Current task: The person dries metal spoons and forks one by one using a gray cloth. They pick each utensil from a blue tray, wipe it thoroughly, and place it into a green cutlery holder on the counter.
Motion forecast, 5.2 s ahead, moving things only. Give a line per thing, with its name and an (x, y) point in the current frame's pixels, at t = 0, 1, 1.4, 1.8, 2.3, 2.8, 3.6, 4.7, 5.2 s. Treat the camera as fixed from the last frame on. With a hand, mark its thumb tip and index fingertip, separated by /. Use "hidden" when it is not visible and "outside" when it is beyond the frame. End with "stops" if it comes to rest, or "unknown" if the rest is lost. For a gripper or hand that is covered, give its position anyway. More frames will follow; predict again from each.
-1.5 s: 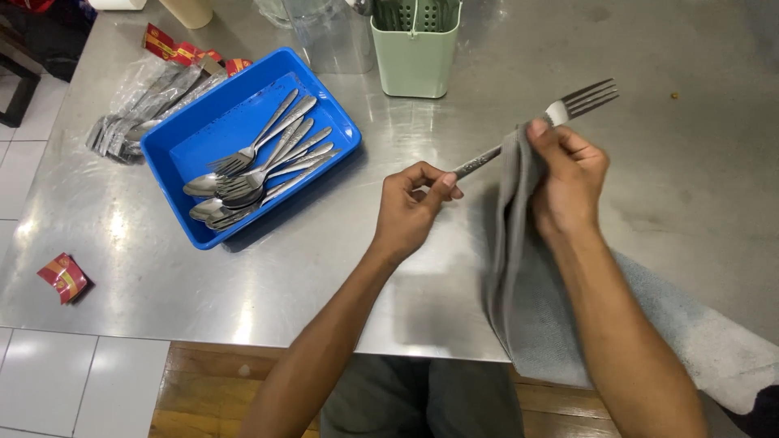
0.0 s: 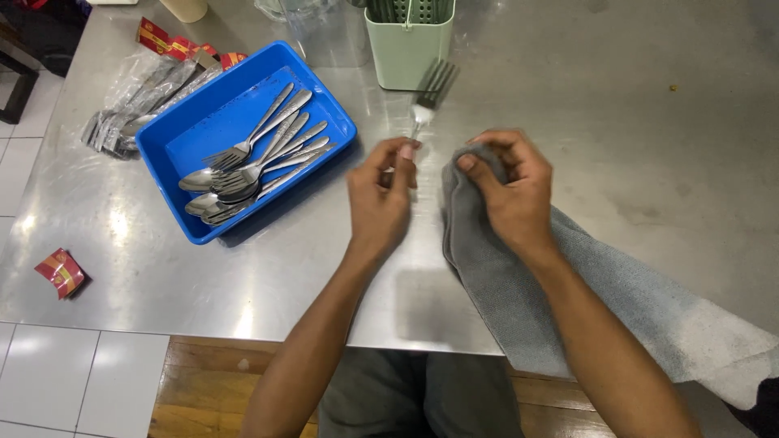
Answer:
metal fork: (415, 131) (447, 158) (449, 156) (458, 165) (454, 167) (445, 160) (442, 162) (434, 167) (426, 156)
gray cloth: (578, 286) (586, 289) (592, 289) (596, 290) (605, 294) (606, 293) (591, 295) (592, 287) (600, 295)
left hand: (406, 147)/(415, 147) (436, 175)/(438, 173) (436, 174)/(438, 172) (446, 181)/(448, 177) (439, 178)/(446, 185) (433, 171)/(439, 174) (427, 173)/(426, 181) (426, 176)/(426, 185) (416, 162)/(422, 177)
right hand: (459, 154)/(469, 141) (451, 163)/(451, 153) (458, 153)/(453, 148) (486, 134)/(491, 128) (517, 118)/(530, 110) (531, 122)/(533, 112) (449, 166)/(445, 160) (461, 153)/(462, 143) (471, 147)/(473, 140)

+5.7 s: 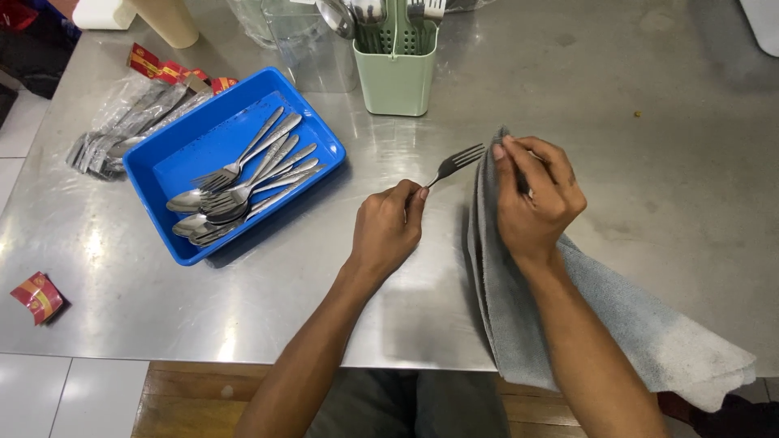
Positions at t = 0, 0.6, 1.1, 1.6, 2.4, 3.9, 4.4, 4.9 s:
metal fork: (431, 184) (440, 191) (432, 183) (432, 188) (437, 185) (437, 181) (421, 167) (438, 182)
left hand: (420, 192)/(421, 200) (429, 203)/(437, 201) (420, 196)/(426, 193) (420, 199)/(422, 197) (427, 200)/(429, 199) (422, 200)/(427, 195) (416, 186)/(417, 178) (432, 196)/(437, 191)
right hand: (498, 145)/(503, 143) (466, 156)/(470, 151) (447, 173)/(446, 166) (482, 150)/(486, 144) (449, 170)/(451, 164) (454, 165)/(457, 158) (472, 158)/(474, 150) (454, 165)/(459, 158)

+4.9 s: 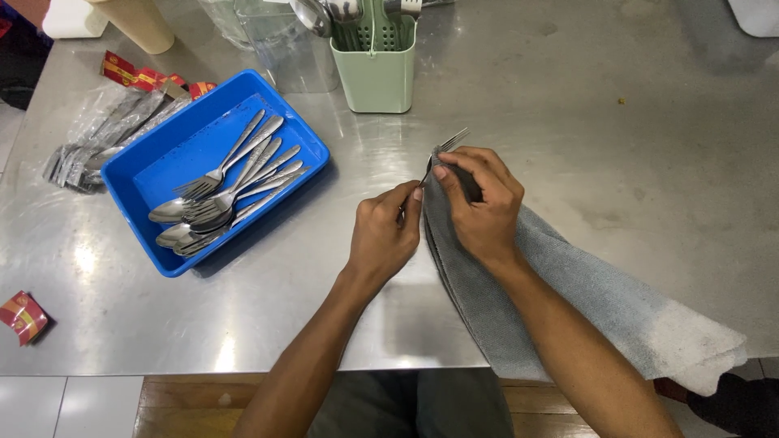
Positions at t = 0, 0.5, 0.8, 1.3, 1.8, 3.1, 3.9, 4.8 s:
metal fork: (424, 179) (420, 175) (427, 188) (429, 187) (372, 154) (413, 172) (412, 183) (413, 183)
gray cloth: (566, 296) (567, 296) (568, 300) (567, 300) (588, 295) (567, 292) (563, 298) (572, 290)
left hand: (418, 194)/(423, 188) (411, 192)/(423, 195) (417, 198)/(427, 206) (422, 199)/(431, 207) (368, 170)/(379, 175) (405, 185)/(408, 182) (404, 194)/(406, 192) (407, 194)/(406, 194)
right hand: (438, 162)/(442, 155) (438, 164)/(437, 160) (450, 154)/(452, 150) (450, 154)/(446, 153) (534, 118)/(539, 109) (422, 182)/(415, 181) (426, 174)/(426, 160) (434, 172)/(431, 162)

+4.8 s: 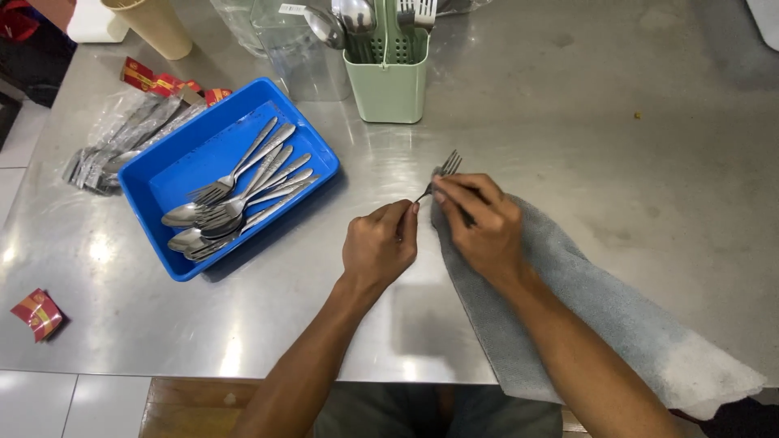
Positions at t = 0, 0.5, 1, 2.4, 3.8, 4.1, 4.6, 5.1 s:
metal fork: (420, 197) (421, 196) (412, 178) (422, 193) (442, 187) (436, 191) (427, 191) (423, 185)
gray cloth: (578, 314) (575, 312) (570, 319) (562, 310) (553, 309) (553, 308) (573, 313) (562, 296)
left hand: (414, 208)/(412, 207) (414, 205)/(413, 205) (403, 193)/(410, 193) (415, 202)/(412, 204) (431, 203)/(435, 193) (425, 204)/(429, 195) (417, 204)/(419, 196) (415, 195)/(421, 192)
right hand: (441, 188)/(439, 178) (444, 176)/(443, 164) (420, 196)/(416, 188) (462, 161)/(466, 154) (460, 168)/(465, 154) (456, 163)/(462, 159) (443, 172)/(442, 168) (475, 152)/(467, 145)

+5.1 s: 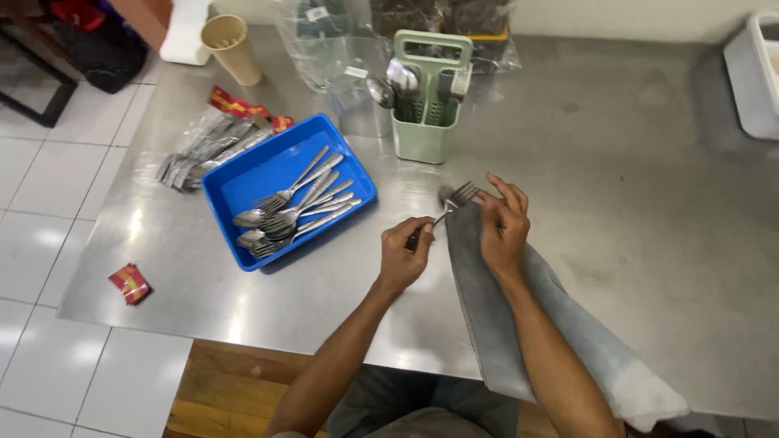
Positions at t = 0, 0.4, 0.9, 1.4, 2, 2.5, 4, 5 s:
metal fork: (439, 218) (435, 230) (512, 101) hidden hidden hidden hidden hidden
gray cloth: (545, 328) (545, 328) (545, 328) (545, 328) (545, 328) (545, 328) (555, 312) (554, 313)
metal fork: (297, 181) (297, 181) (297, 181) (297, 181) (297, 177) (406, 156) (448, 190) (451, 199)
left hand: (433, 225)/(437, 223) (417, 219)/(432, 215) (427, 229)/(432, 210) (463, 263)/(462, 254) (370, 205)/(382, 200) (411, 190)/(425, 188) (441, 202)/(455, 194) (443, 205)/(453, 200)
right hand: (481, 200)/(476, 192) (453, 217)/(465, 193) (515, 93)/(536, 92) (420, 130)/(457, 106) (285, 191)/(283, 184) (393, 147)/(404, 142) (487, 179)/(482, 176) (478, 173)/(488, 170)

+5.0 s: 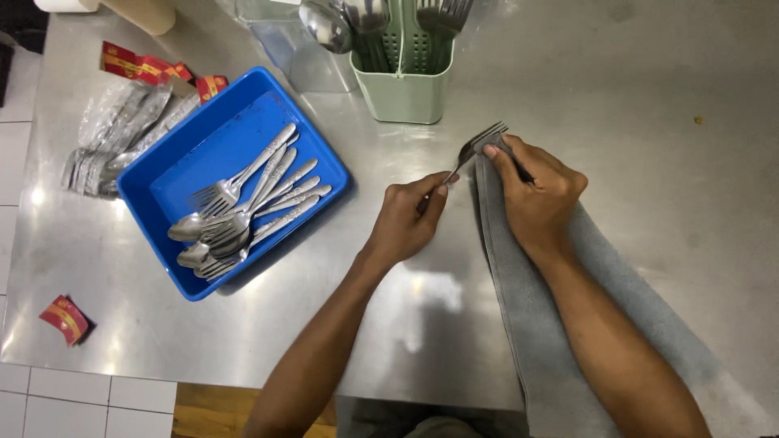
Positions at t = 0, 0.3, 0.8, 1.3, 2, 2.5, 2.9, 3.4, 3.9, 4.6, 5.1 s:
gray cloth: (590, 310) (595, 327) (602, 346) (602, 340) (604, 346) (595, 344) (602, 342) (604, 352) (601, 350) (600, 348) (607, 354)
right hand: (488, 139)/(502, 134) (494, 142)/(512, 141) (492, 155)/(492, 144) (492, 144)/(503, 143) (483, 167)/(506, 133) (477, 164)/(485, 157) (483, 182)/(473, 159) (511, 152)/(512, 146) (454, 184)/(453, 178) (481, 167)/(480, 164) (503, 155)/(503, 156)

